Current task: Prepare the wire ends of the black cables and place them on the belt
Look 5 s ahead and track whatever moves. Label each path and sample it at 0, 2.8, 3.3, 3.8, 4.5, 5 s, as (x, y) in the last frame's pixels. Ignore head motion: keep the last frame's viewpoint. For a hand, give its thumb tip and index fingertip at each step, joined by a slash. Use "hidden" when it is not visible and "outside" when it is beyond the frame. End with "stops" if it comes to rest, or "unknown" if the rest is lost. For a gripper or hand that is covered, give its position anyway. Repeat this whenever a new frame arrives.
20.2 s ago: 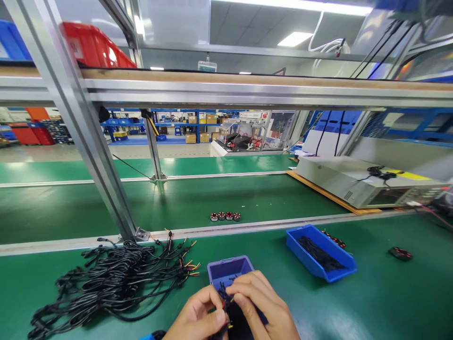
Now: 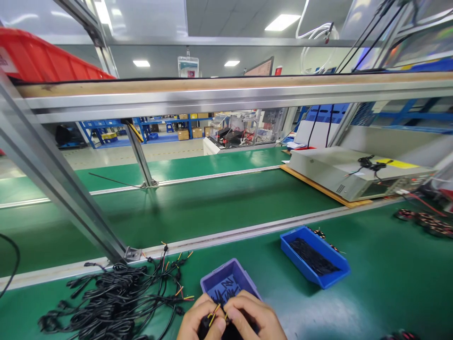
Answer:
bunch of black cables with colored wire ends: (215, 323) hidden hidden (205, 337) (213, 310) (215, 307)

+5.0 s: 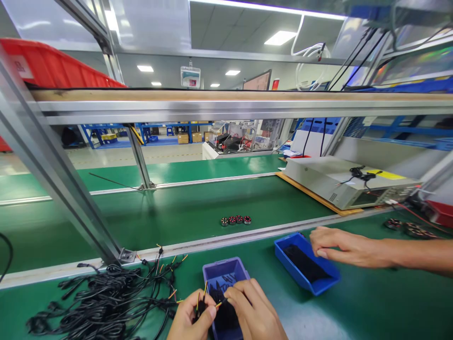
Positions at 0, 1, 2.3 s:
right hand: (237, 295)/(224, 300) (234, 297)/(223, 303) (232, 296)/(220, 281)

